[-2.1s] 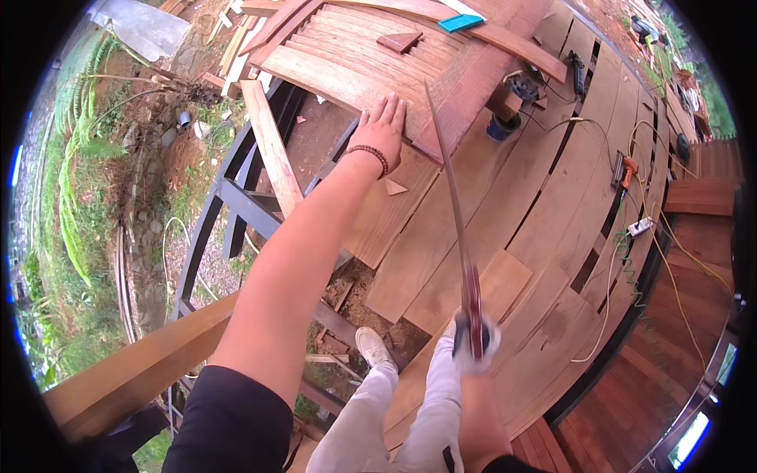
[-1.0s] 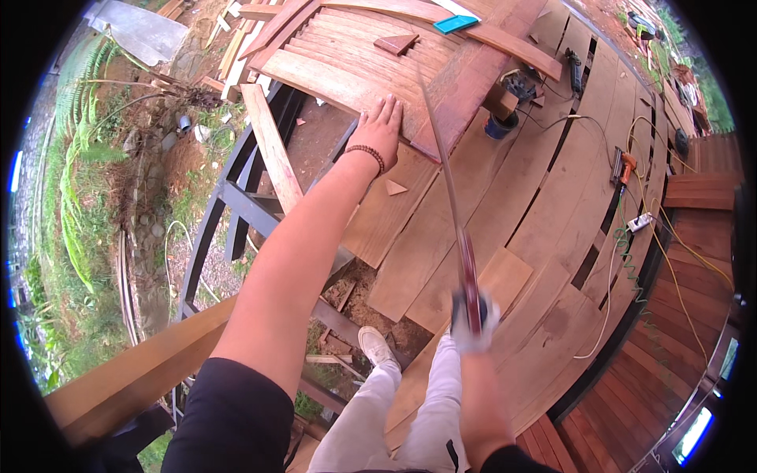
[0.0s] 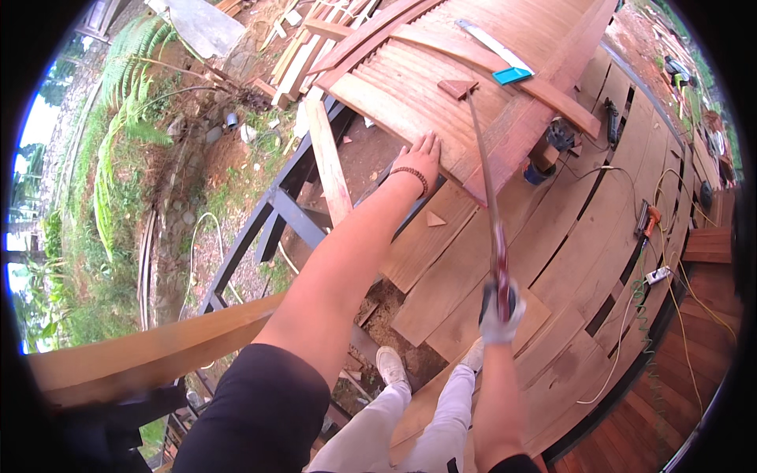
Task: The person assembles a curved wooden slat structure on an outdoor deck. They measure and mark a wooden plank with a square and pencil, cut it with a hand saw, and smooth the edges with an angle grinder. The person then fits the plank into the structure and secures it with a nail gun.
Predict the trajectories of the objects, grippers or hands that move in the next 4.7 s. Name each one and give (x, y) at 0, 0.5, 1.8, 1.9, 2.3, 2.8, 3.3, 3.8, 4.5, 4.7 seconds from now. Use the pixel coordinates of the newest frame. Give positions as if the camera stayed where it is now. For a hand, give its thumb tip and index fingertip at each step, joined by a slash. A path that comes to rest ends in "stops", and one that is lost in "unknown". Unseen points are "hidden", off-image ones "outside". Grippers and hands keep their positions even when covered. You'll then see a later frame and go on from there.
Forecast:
hand saw with red-brown handle: (493, 215) (488, 285) (607, 360) (611, 346) (619, 310) (610, 258) (623, 224) (624, 200) (565, 267) (555, 291)
small wooden corner offcut: hidden hidden (453, 211) (453, 211) (467, 213) (468, 196) hidden hidden hidden hidden
left hand: (428, 171)/(436, 139) (416, 180)/(429, 142) (449, 196)/(456, 208) (450, 199)/(454, 211) (452, 202)/(467, 223) (450, 190)/(467, 209) (448, 233)/(431, 221) (492, 267)/(486, 261) (491, 356)/(491, 352) (461, 399)/(462, 398)
right hand: (490, 292)/(491, 290) (501, 342)/(492, 344) (609, 383)/(608, 386) (617, 369)/(616, 371) (638, 331)/(638, 334) (636, 272)/(637, 278) (642, 229)/(645, 235) (643, 204)/(645, 206) (621, 279)/(611, 282) (605, 315)/(587, 309)

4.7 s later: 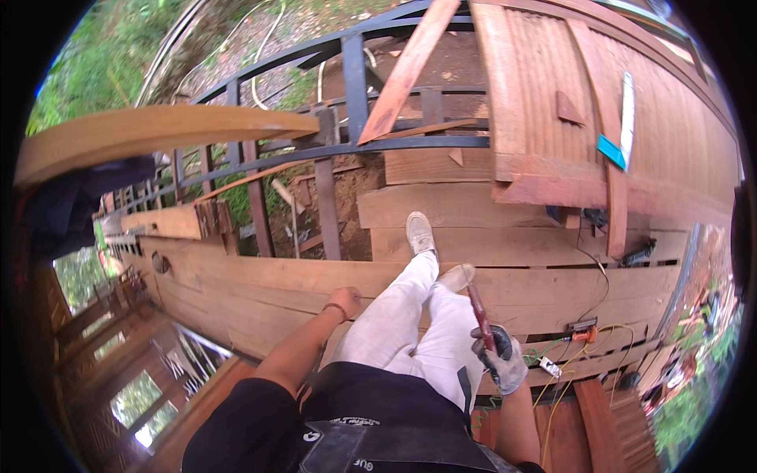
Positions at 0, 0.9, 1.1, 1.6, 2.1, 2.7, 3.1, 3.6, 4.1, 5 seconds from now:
hand saw with red-brown handle: (475, 302) (473, 232) (476, 224) (463, 242) (459, 244) (480, 227) (462, 243) (520, 306) (660, 193) (664, 156)
left hand: (357, 297)/(359, 297) (518, 117)/(514, 87) (523, 121)/(520, 89) (535, 134)/(533, 97) (532, 134)/(531, 97) unknown
right hand: (483, 352)/(480, 335) (432, 300)/(445, 289) (423, 292)/(438, 283) (402, 289)/(413, 285) (404, 283)/(413, 282) (423, 276)/(433, 276) (406, 288)/(416, 285) (440, 358)/(442, 350) (626, 237)/(640, 239) (654, 143)/(667, 148)

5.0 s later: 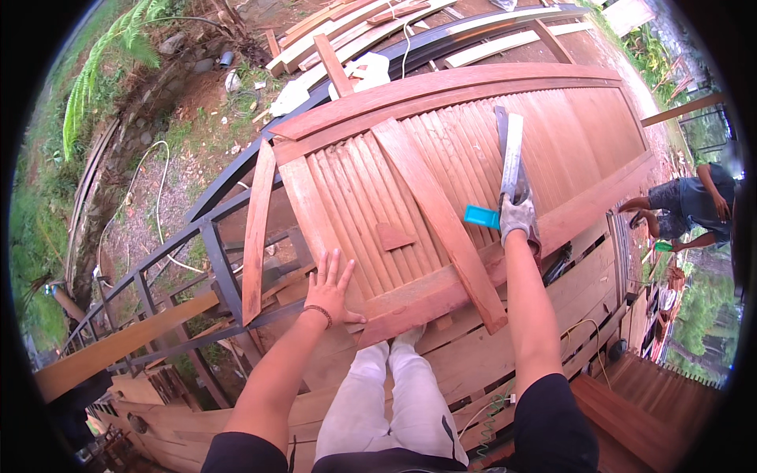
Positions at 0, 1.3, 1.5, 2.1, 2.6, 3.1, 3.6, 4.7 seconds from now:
long reddish wooden plank: (440, 219) (349, 216) (343, 225) (340, 230) (337, 232) (337, 241) (332, 233) (332, 234)
pencil: hidden hidden (351, 472) (354, 376) (355, 347) (368, 351) (369, 357) (370, 357)
right hand: (504, 191)/(523, 183) (351, 270)/(379, 225) (343, 267)/(369, 223) (334, 265)/(354, 223) (330, 265)/(349, 220) (329, 271)/(351, 226) stops

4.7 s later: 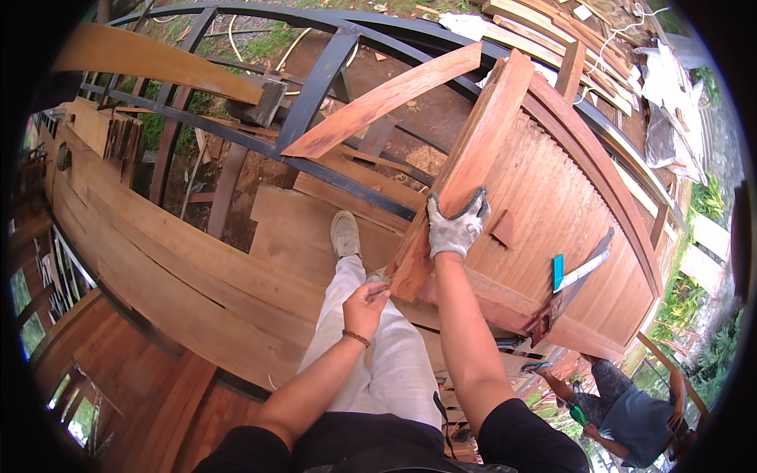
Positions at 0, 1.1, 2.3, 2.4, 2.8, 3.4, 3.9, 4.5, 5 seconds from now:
long reddish wooden plank: (466, 175) (464, 183) (468, 173) (467, 172) (458, 166) (455, 164) (440, 153) (446, 160) (466, 168)
left hand: (389, 291)/(386, 284) (389, 292)/(388, 285) (387, 291)/(385, 285) (386, 291)/(385, 285) (380, 291)/(378, 283) (374, 290)/(373, 282) (367, 278)/(364, 271) (364, 281)/(363, 276) (384, 290)/(382, 285)
right hand: (432, 197)/(485, 189) (433, 197)/(489, 189) (431, 196)/(484, 189) (430, 195)/(484, 189) (426, 196)/(481, 188) (421, 194)/(476, 186) (416, 184)/(472, 177) (430, 165)/(480, 165) (441, 170)/(493, 170)

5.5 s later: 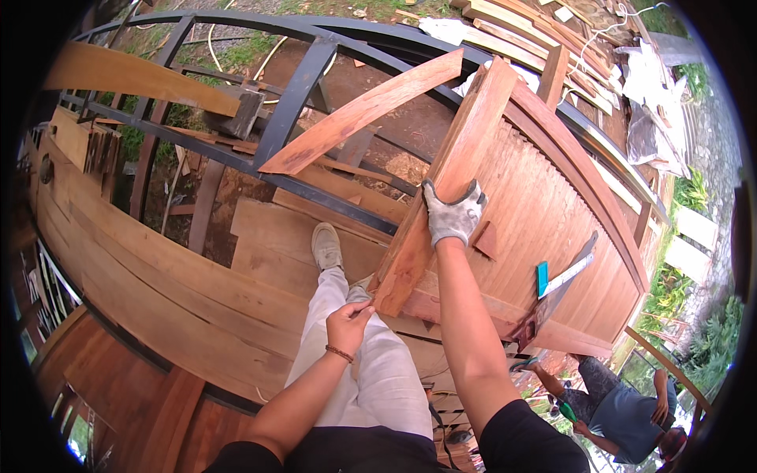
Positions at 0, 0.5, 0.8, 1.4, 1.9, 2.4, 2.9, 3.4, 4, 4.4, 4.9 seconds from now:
try square with teal handle: (561, 278) (561, 278) (561, 278) (561, 278) (561, 278) (565, 272) (500, 274) (479, 244) (445, 228) (442, 237) (448, 233)
long reddish wooden plank: (450, 183) (444, 183) (446, 192) (444, 197) (418, 177) (414, 181) (439, 186) (439, 186) (415, 208) (415, 206) (423, 201)
left hand: (372, 308)/(368, 303) (371, 309)/(367, 302) (375, 309)/(370, 301) (370, 310)/(367, 300) (364, 266)/(355, 244) (405, 223)/(390, 200) (478, 301)/(473, 295) (446, 272)/(438, 271) (378, 276)/(370, 254) (379, 276)/(371, 253) (390, 276)/(380, 241)
right hand: (426, 185)/(478, 181) (425, 183)/(478, 180) (428, 181)/(482, 179) (427, 181)/(481, 179) (500, 288)/(516, 280) (529, 279)/(546, 258) (477, 345)/(489, 322) (452, 298)/(447, 287) (436, 284)/(435, 271) (434, 291)/(435, 274) (440, 263)/(451, 253)

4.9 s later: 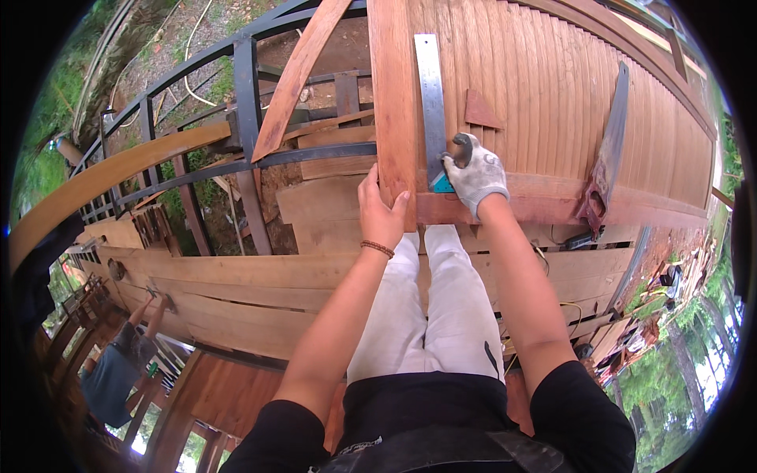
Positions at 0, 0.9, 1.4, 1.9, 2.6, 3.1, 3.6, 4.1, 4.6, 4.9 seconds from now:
try square with teal handle: (433, 124) (428, 120) (423, 120) (423, 122) (422, 117) (440, 117) (446, 115) (449, 113) (474, 127) (392, 199)
long reddish wooden plank: (394, 106) (393, 111) (394, 103) (393, 105) (393, 91) (395, 81) (388, 80) (388, 84) (380, 95) (380, 95)
left hand: (405, 194)/(376, 164) (404, 195)/(376, 164) (404, 195)/(376, 165) (402, 195)/(377, 164) (402, 196)/(378, 167) (410, 196)/(386, 165) (404, 190)/(391, 163) (406, 191)/(392, 168) (390, 249)/(388, 234) (399, 286)/(398, 273)
right hand: (448, 159)/(459, 145) (432, 153)/(435, 151) (432, 155)/(436, 152) (429, 156)/(434, 153) (430, 156)/(434, 153) (447, 156)/(447, 151) (456, 154)/(457, 148) (455, 152)/(459, 147) (472, 165)/(477, 158) (407, 260)/(406, 247)

